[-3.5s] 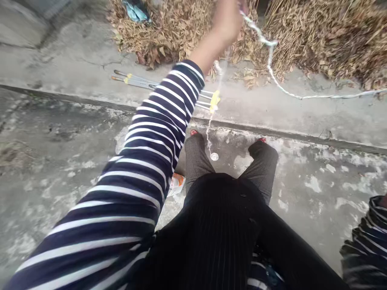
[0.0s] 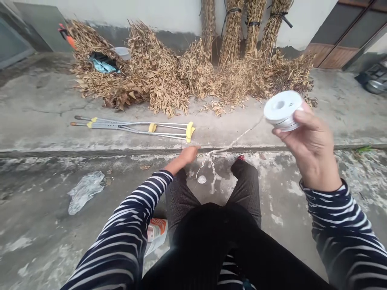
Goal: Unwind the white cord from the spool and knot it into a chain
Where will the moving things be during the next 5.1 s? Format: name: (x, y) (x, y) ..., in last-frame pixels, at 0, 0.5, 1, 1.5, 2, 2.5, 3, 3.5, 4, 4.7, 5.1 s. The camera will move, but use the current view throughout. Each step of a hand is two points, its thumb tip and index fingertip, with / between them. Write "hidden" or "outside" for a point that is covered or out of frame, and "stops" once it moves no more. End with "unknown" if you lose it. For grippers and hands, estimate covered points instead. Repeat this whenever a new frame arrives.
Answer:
white plastic cord spool: (284, 111) (247, 136) (244, 145) (251, 144) (254, 144) (249, 166) (242, 171) (234, 173) (234, 163) (244, 144) (239, 143)
white cord: (213, 153) (209, 176) (212, 175) (211, 175) (209, 175) (212, 173) (212, 172) (210, 173) (211, 176) (214, 174) (217, 177)
left hand: (203, 153)/(204, 153) (244, 138)/(244, 125) (241, 142)/(242, 133) (240, 143)/(240, 144) (238, 143)/(240, 145) (240, 152)/(235, 160) (232, 154)/(225, 162) (228, 158)/(223, 159) (230, 162)/(229, 164) (236, 161)/(229, 164) (237, 161)/(231, 168)
right hand: (287, 117)/(286, 97) (245, 140)/(246, 128) (247, 148)/(244, 138) (254, 145)/(248, 138) (258, 143)/(249, 137) (256, 177)/(250, 158) (242, 185)/(237, 166) (237, 187)/(232, 168) (236, 174)/(233, 153) (240, 154)/(242, 135) (237, 154)/(236, 132)

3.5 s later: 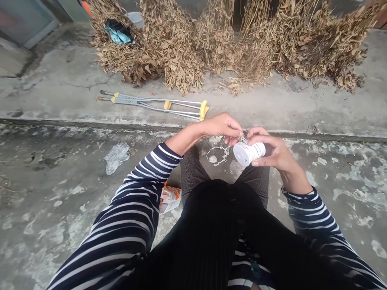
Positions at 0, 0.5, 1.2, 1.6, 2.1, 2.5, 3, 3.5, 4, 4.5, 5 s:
white plastic cord spool: (249, 152) (250, 142) (264, 122) (258, 120) (274, 96) (269, 97) (269, 96) (269, 88) (248, 129) (253, 119) (254, 123)
white cord: (223, 151) (223, 154) (226, 152) (230, 155) (227, 150) (227, 149) (229, 152) (232, 150) (220, 142) (223, 147) (226, 147)
left hand: (243, 137)/(237, 139) (245, 142)/(243, 144) (251, 141)/(243, 145) (252, 142)/(245, 148) (254, 127)/(258, 111) (262, 108)/(259, 108) (253, 109)/(255, 113) (263, 120)/(260, 125) (245, 112)/(240, 119) (245, 119)/(241, 124) (240, 125)/(236, 128)
right hand: (250, 167)/(247, 147) (250, 154)/(249, 132) (258, 133)/(263, 112) (255, 132)/(256, 108) (272, 101)/(274, 84) (266, 103)/(269, 86) (262, 104)/(267, 84) (258, 97)/(269, 77) (245, 138)/(244, 123) (253, 129)/(257, 106) (252, 130)/(251, 118)

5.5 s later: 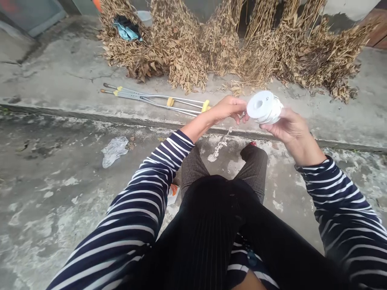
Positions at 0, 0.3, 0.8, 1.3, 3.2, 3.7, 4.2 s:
white plastic cord spool: (264, 107) (252, 109) (244, 125) (237, 139) hidden hidden (339, 31)
white cord: (224, 140) (228, 150) (224, 155) (221, 140) (227, 105) (194, 91) (237, 129)
left hand: (253, 107)/(246, 114) (248, 114)/(241, 123) (237, 136)/(234, 141) (241, 121)/(234, 126) (207, 120)/(207, 121) (153, 104)/(155, 102) (231, 118)/(233, 106)
right hand: (269, 113)/(259, 103) (255, 113)/(259, 101) (244, 128)/(247, 120) (240, 146)/(242, 132) unknown

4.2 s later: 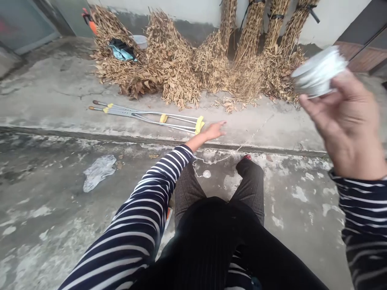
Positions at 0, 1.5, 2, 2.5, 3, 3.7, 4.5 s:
white plastic cord spool: (319, 72) outside (254, 125) (234, 150) (236, 149) (225, 166) (229, 162)
white cord: (233, 153) (225, 147) (236, 180) (225, 177) (228, 176) (213, 172) (213, 176)
left hand: (225, 135)/(227, 124) (219, 134)/(216, 131) (251, 138)/(251, 133) (227, 157)/(226, 162) (231, 170)/(227, 176) (227, 146)/(223, 151) (227, 164)/(227, 167)
right hand: (326, 79)/(330, 66) outside (252, 130)/(257, 117) (236, 155)/(238, 143) (237, 157)/(238, 145) (228, 174)/(227, 161) (230, 171)/(231, 154)

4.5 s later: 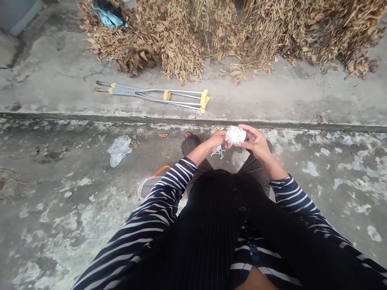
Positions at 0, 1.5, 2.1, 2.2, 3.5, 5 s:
white plastic cord spool: (235, 136) (231, 134) (257, 103) (255, 102) (270, 97) outside
white cord: (218, 151) (218, 143) (230, 138) (230, 137) (225, 137) (217, 112)
left hand: (233, 139)/(233, 142) (235, 122)/(229, 124) (245, 132)/(237, 138) (245, 133)/(238, 139) (231, 136)/(226, 140) unknown
right hand: (236, 145)/(238, 128) (231, 143)/(233, 128) (251, 112)/(260, 97) (252, 112)/(259, 99) (264, 113)/(270, 93) outside

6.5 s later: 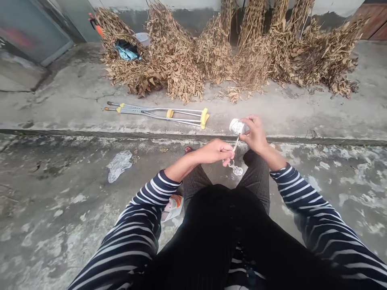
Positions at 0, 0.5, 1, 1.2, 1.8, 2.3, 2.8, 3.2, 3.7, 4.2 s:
white plastic cord spool: (238, 126) (232, 143) (242, 119) (242, 127) (236, 138) (245, 131) (234, 141) (235, 141) (258, 112) (248, 110)
white cord: (233, 160) (219, 154) (229, 160) (228, 161) (220, 155) (232, 158) (219, 154) (219, 157) (218, 157) (237, 149)
left hand: (235, 154)/(228, 162) (230, 124)/(226, 130) (237, 146)/(233, 153) (235, 146)/(231, 152) (234, 132)/(230, 140) (239, 146)/(233, 154) (234, 123)/(227, 130) (237, 129)/(229, 138) (225, 142)/(224, 148) (245, 125)/(245, 121)
right hand: (241, 136)/(238, 123) (236, 151)/(234, 131) (241, 128)/(246, 114) (244, 136)/(244, 122) (239, 146)/(240, 129) (245, 137)/(248, 125) (240, 150)/(235, 135) (239, 149)/(238, 128) (260, 121)/(257, 107) (249, 121)/(245, 109)

